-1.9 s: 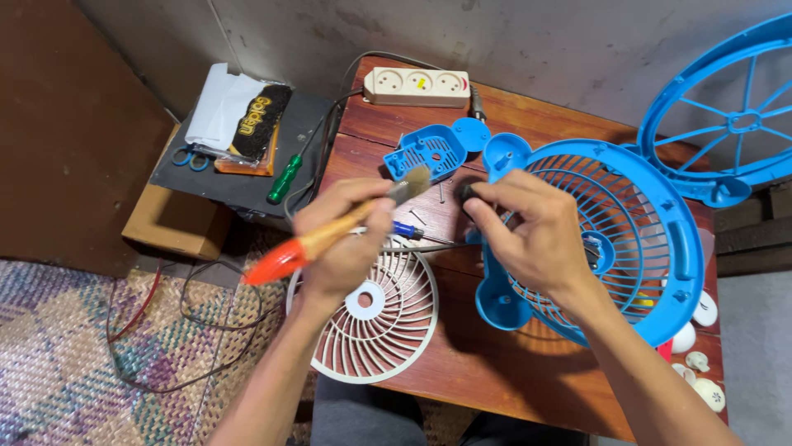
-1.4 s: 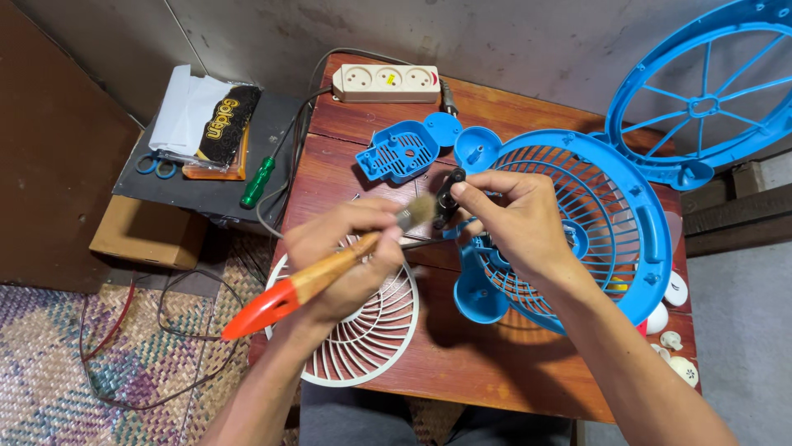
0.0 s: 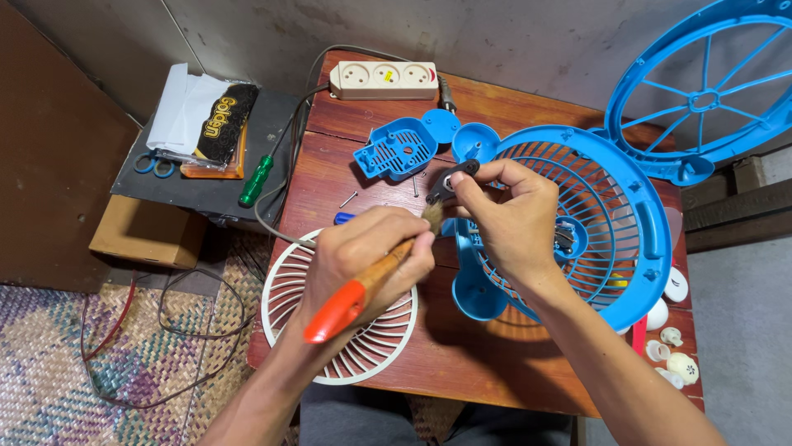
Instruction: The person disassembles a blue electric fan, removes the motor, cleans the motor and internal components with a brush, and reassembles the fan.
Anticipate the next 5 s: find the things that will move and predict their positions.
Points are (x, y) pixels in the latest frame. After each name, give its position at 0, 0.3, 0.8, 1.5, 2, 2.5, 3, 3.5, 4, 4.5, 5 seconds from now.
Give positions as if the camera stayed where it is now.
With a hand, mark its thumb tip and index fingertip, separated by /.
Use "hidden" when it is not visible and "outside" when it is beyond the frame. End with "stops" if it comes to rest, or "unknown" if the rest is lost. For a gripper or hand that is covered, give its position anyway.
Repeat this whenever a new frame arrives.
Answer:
wooden paintbrush with red-tipped handle: (377, 271) (356, 264) (314, 249) (366, 242) (361, 255) (171, 258) (225, 307) (276, 310) (280, 283) (280, 274) (203, 254)
small black motor bearing bracket: (452, 181) (454, 179) (458, 190) (442, 224) (422, 227) (352, 222) (345, 225) (356, 220) (359, 226) stops
left hand: (426, 235)/(420, 223) (416, 222)/(410, 209) (393, 216)/(389, 203) (424, 233)/(429, 209) (403, 237)/(407, 203) (254, 213)/(245, 184) (293, 259)/(290, 231) (323, 270)/(315, 249) (317, 238)/(307, 215) (337, 251)/(330, 243) (278, 208)/(275, 205)
right hand: (456, 177)/(460, 183) (460, 179)/(461, 180) (466, 187)/(459, 169) (462, 230)/(463, 224) (444, 229)/(424, 214) (370, 240)/(362, 211) (359, 238)/(355, 216) (367, 237)/(368, 214) (373, 239)/(370, 217) (378, 235)/(376, 213) (375, 242)/(375, 216)

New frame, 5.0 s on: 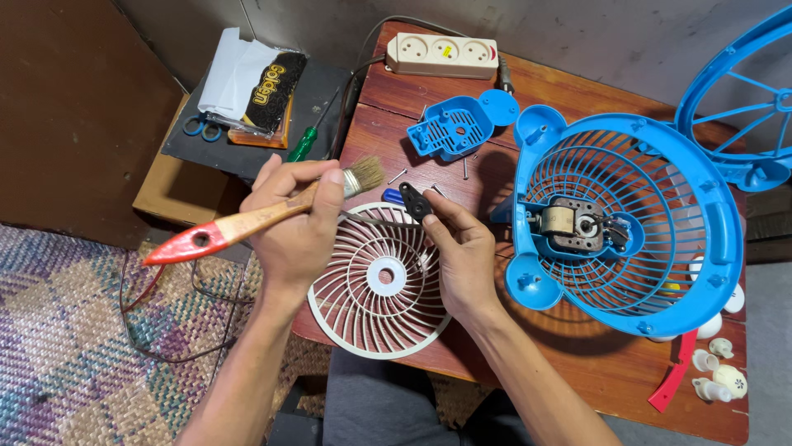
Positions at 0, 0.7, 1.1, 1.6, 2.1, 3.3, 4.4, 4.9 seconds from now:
wooden paintbrush with red-tipped handle: (266, 216) (336, 256) (346, 254) (332, 250) (351, 256) (354, 252) (356, 266) (349, 270)
small black motor bearing bracket: (416, 204) (420, 208) (419, 208) (424, 210) (428, 223) (425, 224) (426, 211) (432, 214)
left hand: (341, 176)/(336, 174) (391, 206)/(382, 191) (395, 227)/(388, 208) (396, 220)/(387, 204) (412, 239)/(404, 220) (414, 235)/(408, 217) (407, 240)/(399, 224) (407, 241)/(401, 227)
right hand: (425, 221)/(426, 195) (427, 221)/(428, 197) (430, 221)/(428, 202) (431, 222)/(431, 192) (427, 234)/(421, 211) (424, 236)/(417, 211) (437, 218)/(435, 195) (438, 225)/(426, 196)

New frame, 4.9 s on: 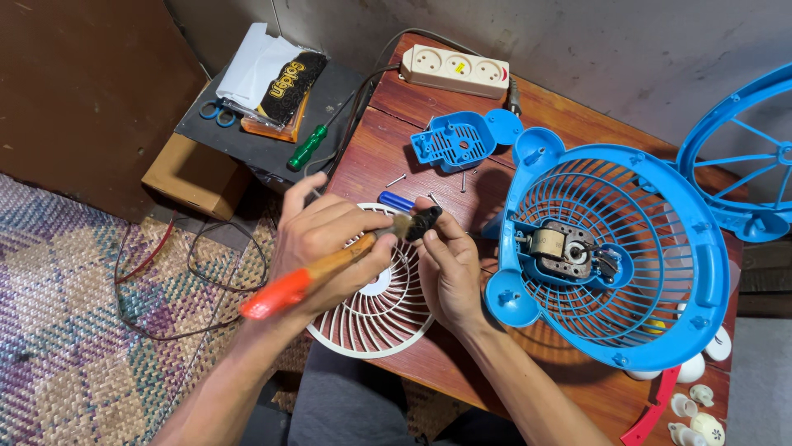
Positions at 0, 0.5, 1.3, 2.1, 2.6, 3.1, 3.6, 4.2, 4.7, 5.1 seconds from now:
wooden paintbrush with red-tipped handle: (330, 264) (340, 263) (331, 262) (325, 278) (311, 271) (318, 275) (331, 287) (327, 285) (337, 303) (320, 283)
left hand: (391, 243)/(387, 229) (389, 241)/(383, 225) (381, 238)/(376, 228) (384, 260)/(377, 243) (377, 251)/(371, 233) (382, 255)/(376, 236) (384, 260)/(377, 244) (383, 260)/(376, 247) (394, 275)/(389, 255) (385, 257)/(381, 238)
right hand: (427, 233)/(419, 204) (429, 232)/(424, 204) (425, 235)/(423, 208) (427, 244)/(426, 213) (429, 242)/(427, 212) (428, 238)/(428, 210) (429, 241)/(434, 214) (425, 245)/(429, 216) (421, 250)/(424, 220) (426, 238)/(429, 206)

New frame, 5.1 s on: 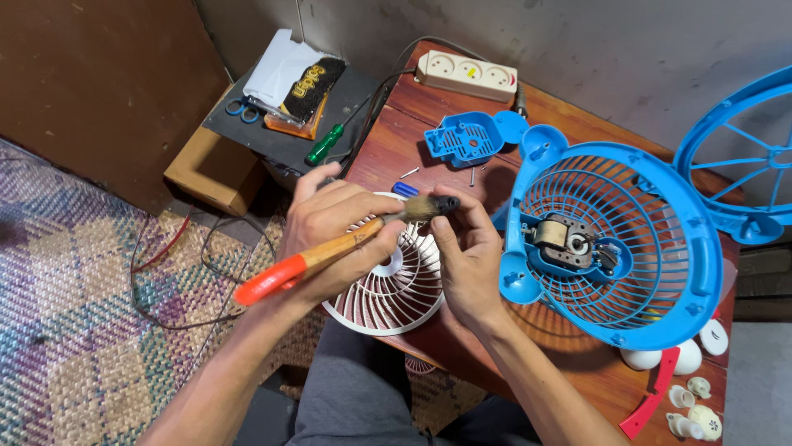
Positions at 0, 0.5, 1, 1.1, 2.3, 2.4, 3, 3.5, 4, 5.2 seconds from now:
wooden paintbrush with red-tipped handle: (338, 247) (347, 249) (352, 258) (350, 259) (343, 258) (342, 258) (360, 261) (381, 280) (380, 274) (366, 249)
small black motor bearing bracket: (442, 204) (475, 199) (477, 208) (477, 209) (482, 218) (484, 216) (480, 219) (480, 222) (487, 220) (471, 226)
left hand: (398, 226)/(395, 209) (427, 234)/(424, 213) (434, 245)/(430, 225) (434, 245)/(430, 225) (428, 239)/(425, 218) (427, 242)/(423, 221) (439, 247)/(437, 230) (452, 265)/(449, 243) (459, 261)/(455, 238) (447, 234)/(444, 213)
right hand: (435, 220)/(438, 191) (470, 214)/(472, 186) (475, 225)/(475, 193) (474, 224)/(475, 192) (482, 232)/(480, 199) (482, 232)/(480, 197) (476, 236)/(472, 204) (477, 242)/(473, 205) (482, 239)/(476, 203) (475, 242)/(467, 210)

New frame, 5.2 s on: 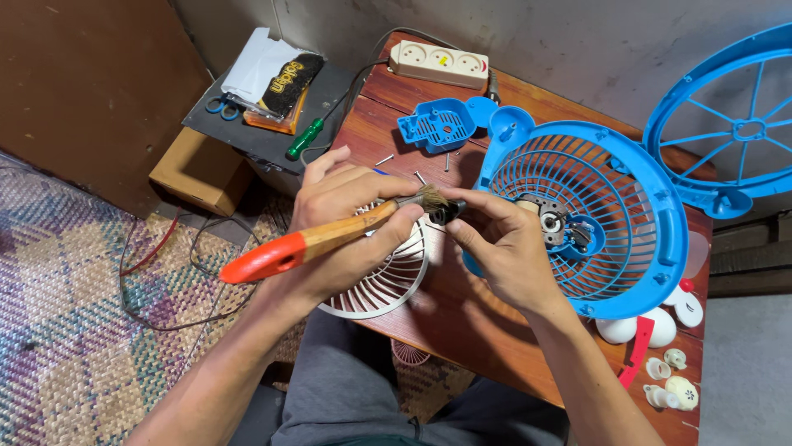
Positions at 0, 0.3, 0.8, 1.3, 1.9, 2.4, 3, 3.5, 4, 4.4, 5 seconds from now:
wooden paintbrush with red-tipped handle: (337, 233) (369, 216) (407, 191) (444, 189) (464, 230) (430, 194) (414, 179) (291, 161) (247, 176) (306, 175) (397, 111)
small black motor bearing bracket: (445, 211) (480, 190) (500, 192) (524, 196) (531, 182) (527, 182) (520, 183) (400, 216) (378, 239) (385, 231) (385, 231)
left hand: (416, 216)/(413, 195) (445, 209)/(443, 190) (469, 187)/(468, 168) (505, 191)/(507, 166) (511, 234)/(515, 211) (494, 204)/(489, 191) (471, 188)/(471, 170) (358, 162)/(349, 155) (319, 175)/(314, 167) (377, 176)/(352, 164) (390, 129)/(392, 120)
right hand: (450, 226)/(441, 195) (474, 208)/(467, 175) (508, 199)/(500, 168) (530, 202)/(518, 172) (547, 187)/(528, 163) (542, 184)/(528, 160) (534, 184)/(523, 161) (413, 230)/(399, 209) (391, 254)/(373, 225) (397, 198)/(379, 154) (460, 106)/(460, 96)

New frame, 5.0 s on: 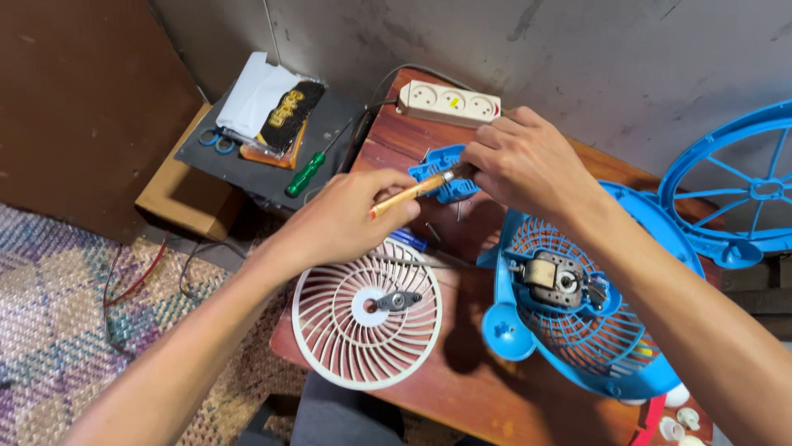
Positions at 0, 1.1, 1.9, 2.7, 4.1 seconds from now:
wooden paintbrush with red-tipped handle: (416, 190) (399, 151) (406, 155) stops
small black motor bearing bracket: (397, 301) (397, 301) (382, 308) (391, 317) (595, 289)
left hand: (408, 209)/(408, 193) (390, 187)/(390, 171) (378, 322)/(386, 301) (370, 311)/(376, 298) (587, 266)/(593, 256)
right hand: (478, 176)/(479, 166) (454, 178)/(447, 162) (416, 321)/(411, 312) (401, 333)/(397, 315) (616, 295)/(610, 286)

